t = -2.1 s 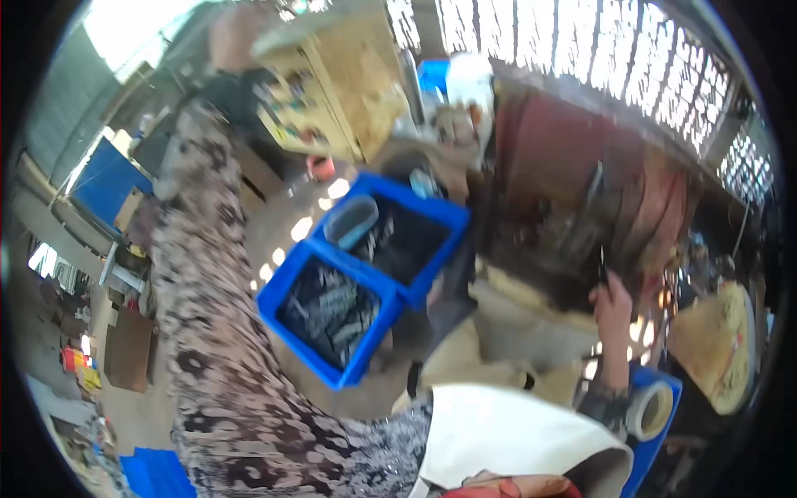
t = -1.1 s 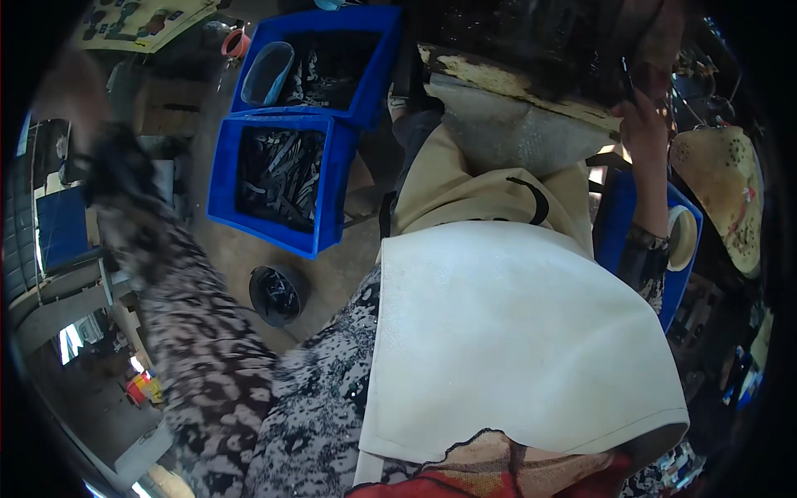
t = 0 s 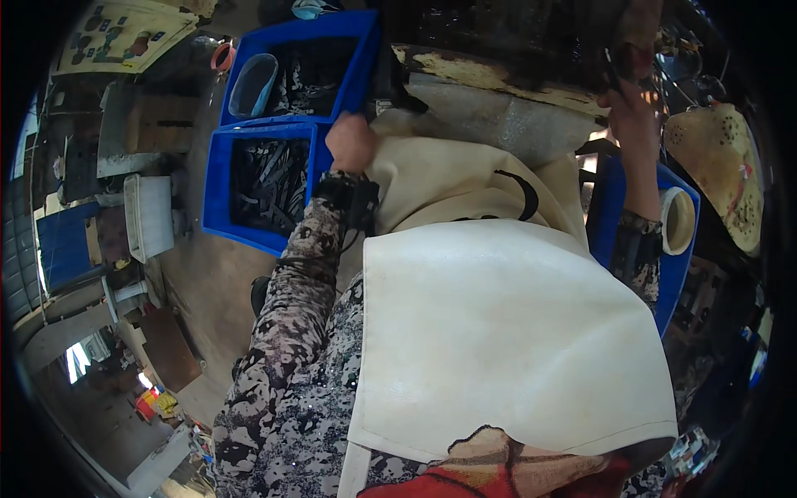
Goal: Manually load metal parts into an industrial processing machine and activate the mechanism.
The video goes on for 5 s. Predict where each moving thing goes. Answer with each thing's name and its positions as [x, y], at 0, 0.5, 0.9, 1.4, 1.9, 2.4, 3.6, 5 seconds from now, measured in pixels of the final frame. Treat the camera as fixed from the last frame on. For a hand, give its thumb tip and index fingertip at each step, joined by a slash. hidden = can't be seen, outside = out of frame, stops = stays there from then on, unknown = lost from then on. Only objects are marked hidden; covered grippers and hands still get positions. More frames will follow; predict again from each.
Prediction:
dark flat metal strip: [613, 75] [599, 159] [598, 197] [633, 114] outside outside outside hidden
dark flat metal strip: hidden hidden hidden hidden [413, 19] [448, 6] [449, 15] [451, 15]
left hand: [366, 129]/[363, 127] [382, 140]/[369, 149] [369, 121]/[363, 129] [366, 151]/[351, 158] [420, 44]/[419, 37] [455, 20]/[450, 26] [456, 31]/[450, 38] [455, 31]/[450, 38]
right hand: [607, 91]/[603, 73] [588, 165]/[601, 172] [585, 215]/[589, 220] [616, 125]/[627, 132] outside outside outside unknown

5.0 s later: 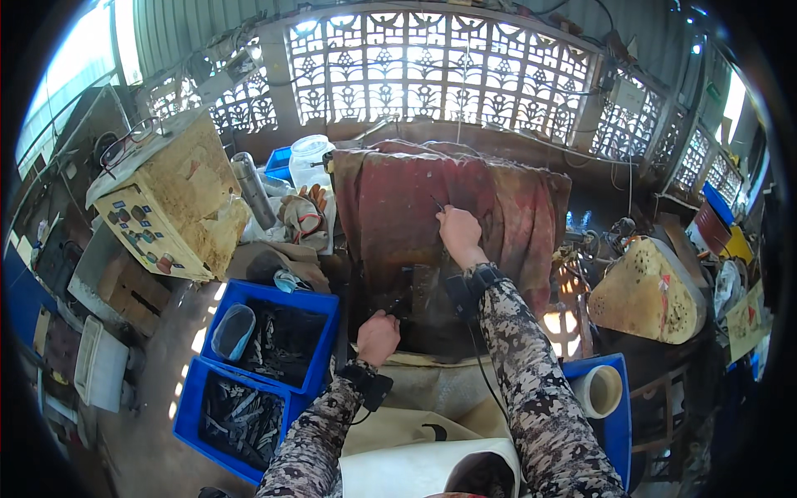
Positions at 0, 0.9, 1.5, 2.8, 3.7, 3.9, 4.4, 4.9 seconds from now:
metal machine lever handle: hidden [449, 262] [451, 368] [450, 384] [450, 369] [452, 367] [454, 369] [464, 327]
dark flat metal strip: hidden [450, 214] [436, 391] [485, 331] [446, 387] [446, 388] [447, 388] [478, 319]
dark flat metal strip: hidden hidden hidden [466, 336] [462, 386] [457, 389] [456, 394] [466, 314]
dark flat metal strip: [394, 306] [391, 304] hidden hidden [428, 316] [430, 316] [432, 316] hidden
left hand: [396, 321]/[392, 327] [394, 315]/[391, 320] [397, 317]/[403, 306] [455, 355]/[463, 339] [406, 316]/[424, 309] [408, 315]/[425, 309] [406, 313]/[422, 310] [371, 331]/[378, 322]

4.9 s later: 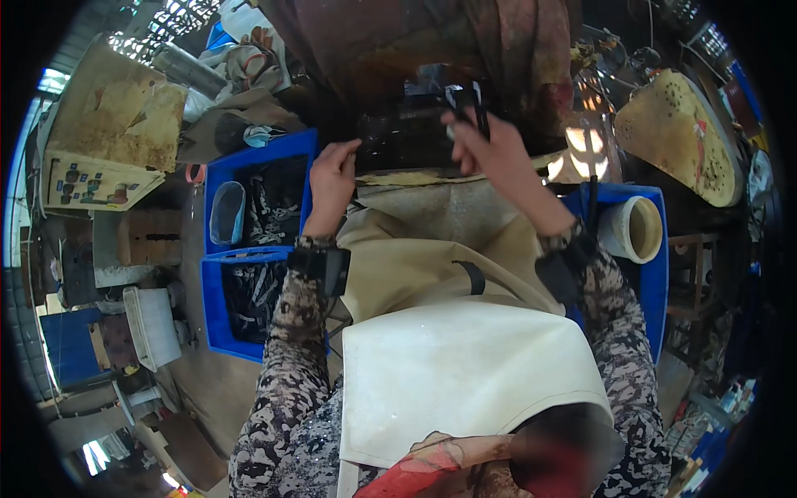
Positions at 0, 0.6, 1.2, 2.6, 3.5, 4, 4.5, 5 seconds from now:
metal machine lever handle: [458, 122] [427, 36] [405, 65] [451, 46] stops
dark flat metal strip: [481, 115] outside [423, 28] [480, 208] [592, 190] [590, 191] hidden hidden
dark flat metal strip: [463, 110] outside [416, 27] [477, 202] [591, 192] [590, 193] hidden hidden
left hand: [353, 155]/[358, 143] [349, 204]/[354, 194] [367, 175]/[370, 163] [464, 193]/[468, 192] [423, 203]/[430, 199] [419, 204]/[426, 201] [339, 200]/[345, 195] [305, 269]/[302, 265]
right hand: [457, 128]/[445, 123] outside/[420, 8] [407, 79]/[411, 93] [488, 210]/[488, 209] [593, 197]/[595, 197] [595, 197]/[596, 198] [553, 127]/[555, 120] [514, 116]/[518, 112]

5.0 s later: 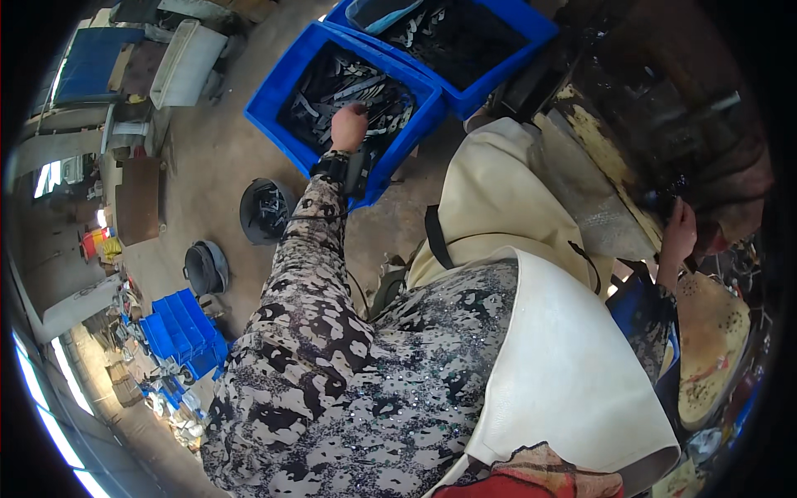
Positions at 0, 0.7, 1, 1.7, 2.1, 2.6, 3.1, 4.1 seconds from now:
bunch of dark metal strips: hidden hidden hidden hidden hidden [399, 47] [421, 22] [448, 26]
left hand: [365, 112]/[365, 105] [379, 86]/[378, 86] [377, 86]/[373, 84] [416, 41]/[410, 43] [416, 48]/[406, 50] [418, 47]/[402, 49] [411, 31]/[414, 32] [448, 43]/[459, 32]
right hand: [679, 199]/[681, 199] [683, 209]/[683, 212] [686, 215]/[687, 219] [694, 231]/[694, 233] stops

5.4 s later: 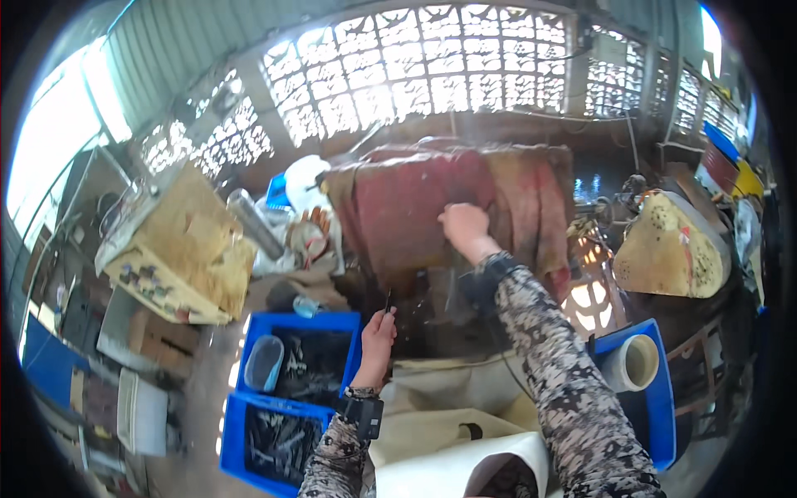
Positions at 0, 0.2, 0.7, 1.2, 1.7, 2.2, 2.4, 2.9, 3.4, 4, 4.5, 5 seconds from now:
bunch of dark metal strips: [387, 305] [415, 292] [413, 311] stops
left hand: [391, 315]/[398, 311] [405, 313]/[404, 292] [417, 329]/[429, 320] [415, 329]/[425, 321] [419, 331]/[427, 323] stops

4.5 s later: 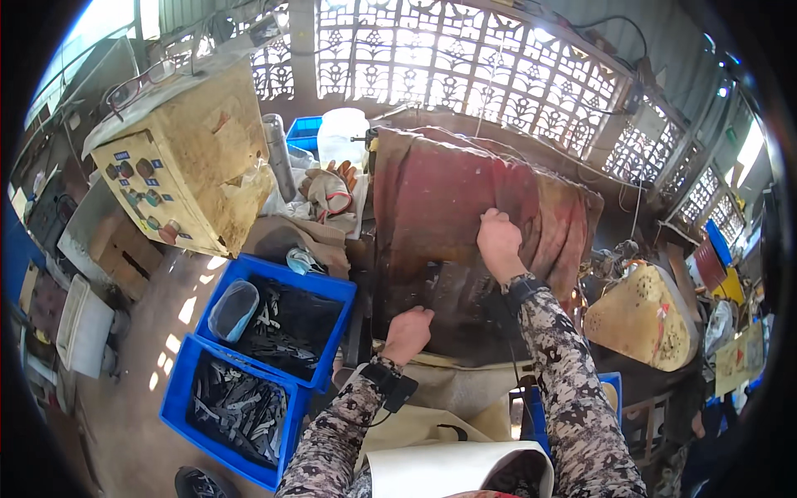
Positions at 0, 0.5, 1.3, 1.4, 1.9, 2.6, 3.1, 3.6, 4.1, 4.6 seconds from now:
metal machine lever handle: [483, 253] [477, 248] [470, 361] [469, 363] [468, 368] [466, 381] stops
left hand: [423, 323]/[430, 317] [420, 319]/[428, 314] [413, 301]/[420, 293] [416, 308]/[419, 304] [413, 317]/[411, 318] [458, 347]/[473, 325] [422, 300]/[426, 297] [426, 311]/[441, 306] [427, 312]/[444, 309] [435, 348]/[457, 330]
right hand: [483, 218]/[494, 221] [486, 221]/[489, 219] [464, 385]/[472, 382] [460, 394]/[466, 389] [458, 402]/[458, 390] [502, 314]/[496, 314] [508, 323]/[512, 324] [509, 323]/[512, 324] [508, 324]/[511, 326] [503, 329]/[507, 331]

